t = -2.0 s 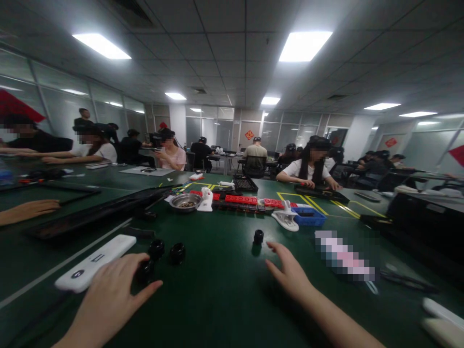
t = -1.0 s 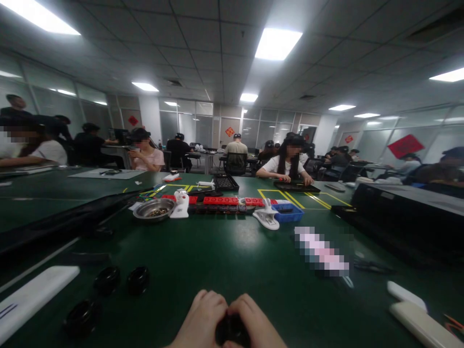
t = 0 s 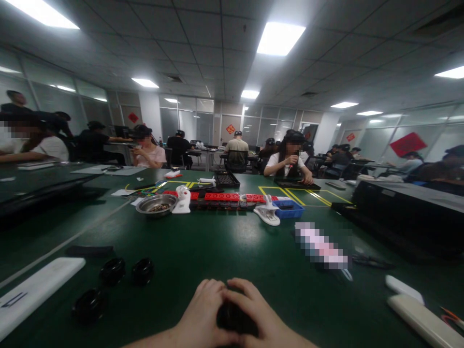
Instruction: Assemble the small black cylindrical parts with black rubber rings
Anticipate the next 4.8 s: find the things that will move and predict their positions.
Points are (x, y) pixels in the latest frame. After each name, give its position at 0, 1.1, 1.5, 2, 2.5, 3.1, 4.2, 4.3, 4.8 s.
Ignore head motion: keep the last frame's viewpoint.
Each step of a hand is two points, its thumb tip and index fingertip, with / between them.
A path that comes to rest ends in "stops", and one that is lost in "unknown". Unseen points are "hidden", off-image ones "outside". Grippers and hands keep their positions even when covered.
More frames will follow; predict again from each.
right hand: (235, 343)/(222, 297) (238, 320)/(235, 291) (237, 325)/(233, 292) (236, 339)/(233, 291) (236, 329)/(233, 302) (236, 344)/(229, 294) (240, 328)/(230, 304) (243, 334)/(225, 294) (244, 333)/(226, 296)

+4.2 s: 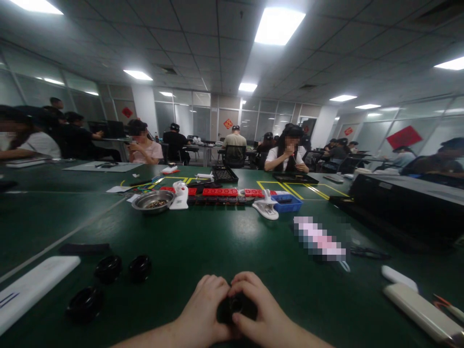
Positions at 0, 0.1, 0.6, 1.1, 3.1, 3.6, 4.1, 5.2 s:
flat black strip: (85, 249) (85, 249) (85, 249) (85, 249) (96, 248) (101, 241) (104, 247) (94, 244)
left hand: (237, 335)/(234, 302) (239, 336)/(236, 301) (239, 338)/(236, 300) (238, 340)/(234, 304) (103, 250)/(106, 244) (106, 248)/(108, 241) (104, 250)/(104, 248) (239, 330)/(231, 306)
right hand: (240, 321)/(229, 298) (243, 327)/(224, 288) (244, 327)/(225, 291) (240, 321)/(230, 282) (234, 309)/(232, 296) (234, 312)/(232, 296) (237, 318)/(233, 299) (236, 325)/(234, 285)

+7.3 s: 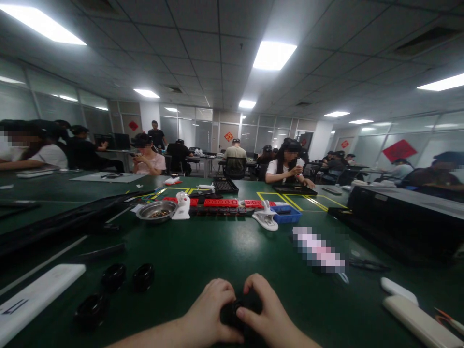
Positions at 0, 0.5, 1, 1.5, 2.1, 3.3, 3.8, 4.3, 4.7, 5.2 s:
left hand: outside/(235, 310) (241, 345)/(237, 310) (238, 346)/(238, 310) (240, 345)/(239, 315) (240, 345)/(240, 313) (243, 346)/(237, 314) (241, 347)/(237, 314) (241, 345)/(239, 309) (240, 339)/(237, 310) (240, 343)/(239, 310)
right hand: (239, 310)/(243, 297) (242, 331)/(233, 302) (241, 323)/(237, 302) stops

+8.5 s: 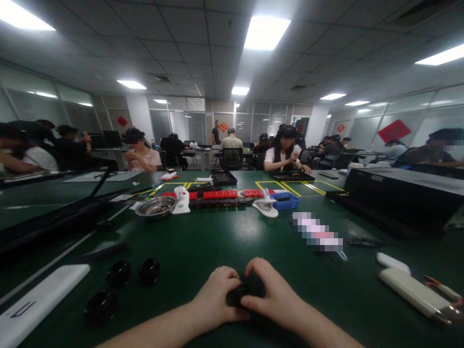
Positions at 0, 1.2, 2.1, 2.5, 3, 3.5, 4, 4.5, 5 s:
left hand: (248, 322)/(243, 295) (250, 320)/(245, 292) (247, 321)/(246, 291) (247, 320)/(244, 294) (247, 321)/(244, 294) (246, 321)/(245, 293) (248, 313)/(241, 290) (244, 316)/(238, 291) (245, 312)/(238, 292)
right hand: (247, 303)/(245, 281) (252, 315)/(232, 278) (249, 307)/(235, 289) (247, 302)/(243, 288) (248, 306)/(244, 288) (247, 301)/(244, 287) (245, 308)/(245, 281) (246, 302)/(242, 273) (247, 304)/(244, 280)

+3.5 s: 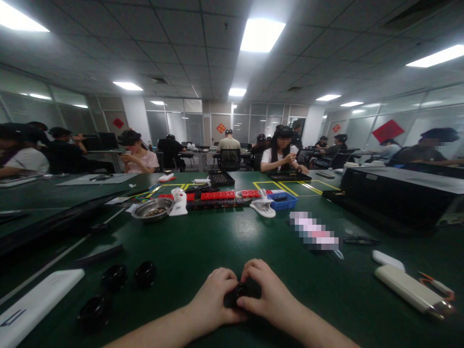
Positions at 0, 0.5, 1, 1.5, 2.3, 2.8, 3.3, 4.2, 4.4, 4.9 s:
left hand: (244, 322)/(243, 294) (245, 315)/(239, 291) (242, 318)/(236, 293) (243, 314)/(235, 294) (244, 315)/(234, 293) (243, 316)/(234, 293) (244, 320)/(234, 291) (244, 315)/(237, 289) (245, 317)/(235, 294) (244, 318)/(235, 293)
right hand: (245, 303)/(241, 288) (242, 310)/(242, 282) (244, 303)/(240, 274) (244, 306)/(241, 281) (245, 303)/(237, 269) (245, 300)/(239, 273) (242, 296)/(239, 274) (247, 309)/(230, 275) (243, 301)/(240, 273) (243, 300)/(238, 270)

